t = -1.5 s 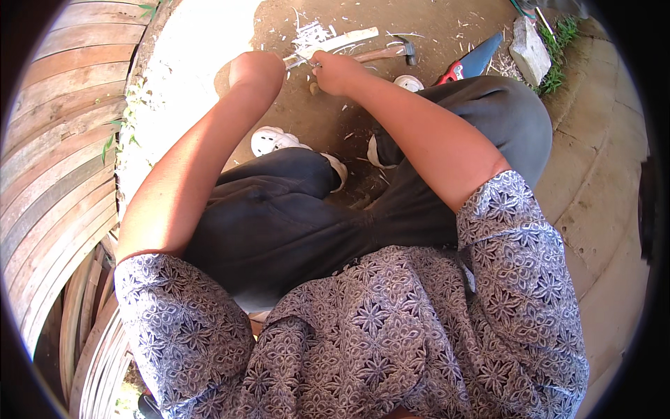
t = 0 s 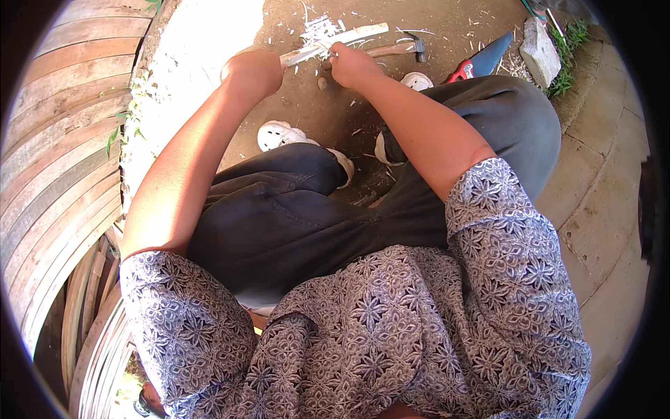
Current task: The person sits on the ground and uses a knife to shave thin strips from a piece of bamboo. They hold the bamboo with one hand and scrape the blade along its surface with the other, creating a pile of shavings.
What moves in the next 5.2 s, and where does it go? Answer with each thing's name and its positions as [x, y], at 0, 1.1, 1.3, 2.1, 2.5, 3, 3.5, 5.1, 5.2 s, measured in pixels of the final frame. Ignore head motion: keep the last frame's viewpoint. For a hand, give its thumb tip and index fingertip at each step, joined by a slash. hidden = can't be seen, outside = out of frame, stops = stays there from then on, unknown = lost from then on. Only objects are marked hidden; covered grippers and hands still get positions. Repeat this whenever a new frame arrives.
left hand: [282, 68]/[265, 76] [269, 75]/[271, 68] [267, 77]/[269, 67] [284, 69]/[268, 79] [283, 67]/[265, 76] [282, 69]/[269, 78] [281, 66]/[268, 75] stops
right hand: [336, 62]/[336, 55] [340, 69]/[336, 59] [338, 68]/[333, 60] [340, 67]/[335, 60] [334, 67]/[334, 57] [337, 63]/[334, 55] [324, 69]/[326, 60] [330, 72]/[329, 61] [331, 72]/[330, 62]

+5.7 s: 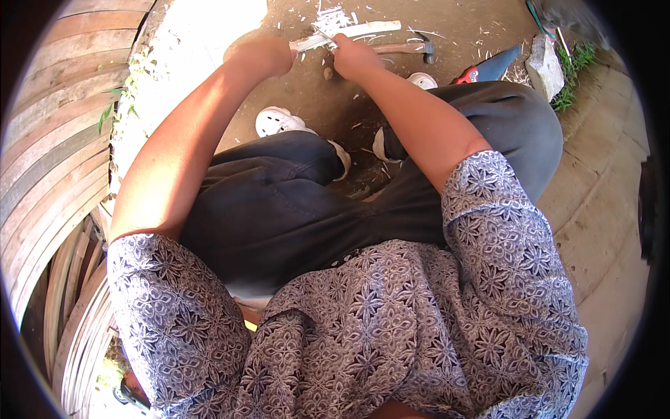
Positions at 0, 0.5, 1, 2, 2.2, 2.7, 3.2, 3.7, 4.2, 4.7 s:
left hand: [291, 53]/[276, 61] [289, 53]/[273, 59] [291, 53]/[273, 61] [277, 58]/[277, 59] [281, 56]/[280, 57] [276, 59]/[276, 56] [289, 57]/[274, 61] [294, 53]/[275, 62] [293, 51]/[272, 65] [298, 49]/[274, 64]

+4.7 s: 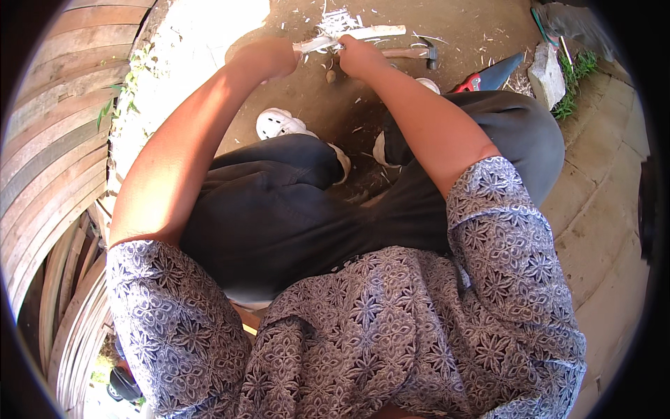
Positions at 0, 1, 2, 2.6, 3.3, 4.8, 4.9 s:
knife: [333, 40] [322, 46] [324, 48] [323, 41] [318, 42] outside outside
left hand: [300, 53]/[274, 67] [296, 52]/[273, 67] [295, 51]/[272, 60] [293, 55]/[274, 62] [293, 56]/[275, 62] [276, 60]/[280, 45] [277, 58]/[281, 43]
right hand: [338, 53]/[342, 47] [329, 58]/[330, 50] [333, 64]/[334, 54] [329, 54]/[330, 46] [336, 61]/[329, 46] [356, 24]/[354, 7] [351, 18]/[350, 3]

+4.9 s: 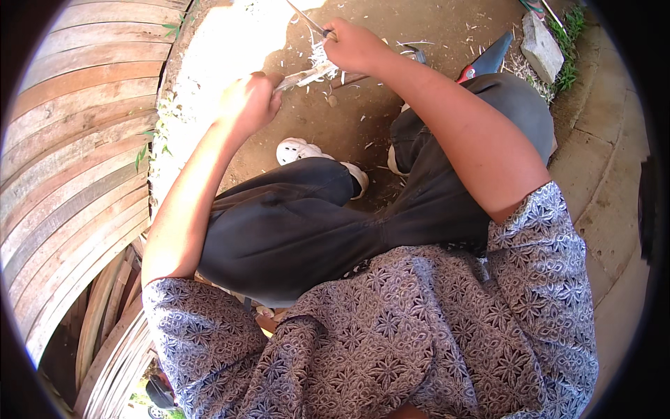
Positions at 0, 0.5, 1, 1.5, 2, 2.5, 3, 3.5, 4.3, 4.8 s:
knife: [312, 24] [316, 26] [321, 76] [314, 83] [324, 72] [319, 79] stops
left hand: [277, 93]/[279, 79] [283, 93]/[282, 80] [289, 103]/[284, 94] [283, 110]/[291, 100] [289, 104]/[297, 95] [284, 111]/[293, 100] [279, 110]/[288, 98] [287, 115]/[294, 106] [281, 116]/[287, 107] [280, 114]/[288, 106]
right hand: [330, 45]/[329, 31] [327, 41]/[332, 31] [327, 82]/[347, 91] [326, 86]/[339, 89] [328, 76]/[341, 81] [326, 80]/[342, 86] [325, 80]/[343, 84] [328, 76]/[344, 79] [328, 75]/[347, 77] [330, 78]/[350, 80]

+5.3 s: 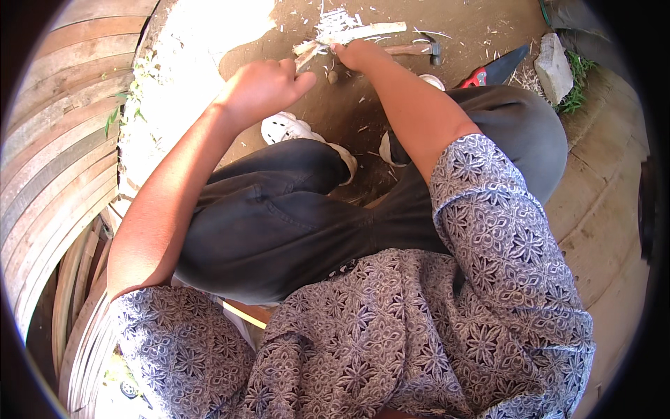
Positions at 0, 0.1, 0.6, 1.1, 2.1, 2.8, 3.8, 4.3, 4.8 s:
right hand: [332, 45]/[351, 52] [331, 48]/[352, 55] [333, 46]/[354, 58] [331, 47]/[355, 60] [335, 45]/[358, 50] [338, 46]/[358, 51] [334, 47]/[355, 56] [337, 55]/[360, 60] [334, 50]/[360, 63]

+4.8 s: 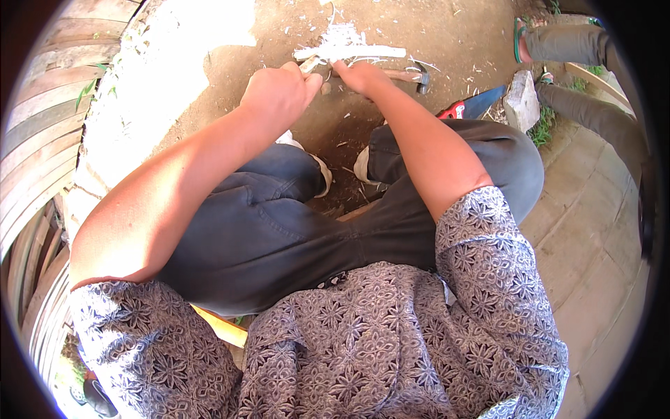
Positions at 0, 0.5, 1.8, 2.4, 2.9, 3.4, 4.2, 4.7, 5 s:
knife: [326, 62] [326, 63] [327, 62] [329, 62] [338, 55] [323, 55] [332, 60] stops
short bamboo piece: [310, 65] [315, 66] [314, 64] [315, 62] [318, 49] stops
left hand: [284, 95]/[295, 83] [297, 96]/[305, 88] [288, 93]/[299, 83] [288, 90]/[300, 80] [287, 44]/[289, 40] [295, 41]/[296, 35] [295, 38]/[293, 31] stops
right hand: [336, 63]/[354, 81] [331, 65]/[355, 90] [332, 62]/[355, 87] [335, 62]/[353, 79] [340, 70]/[347, 62] [325, 67]/[329, 61] [329, 68]/[333, 62] stops

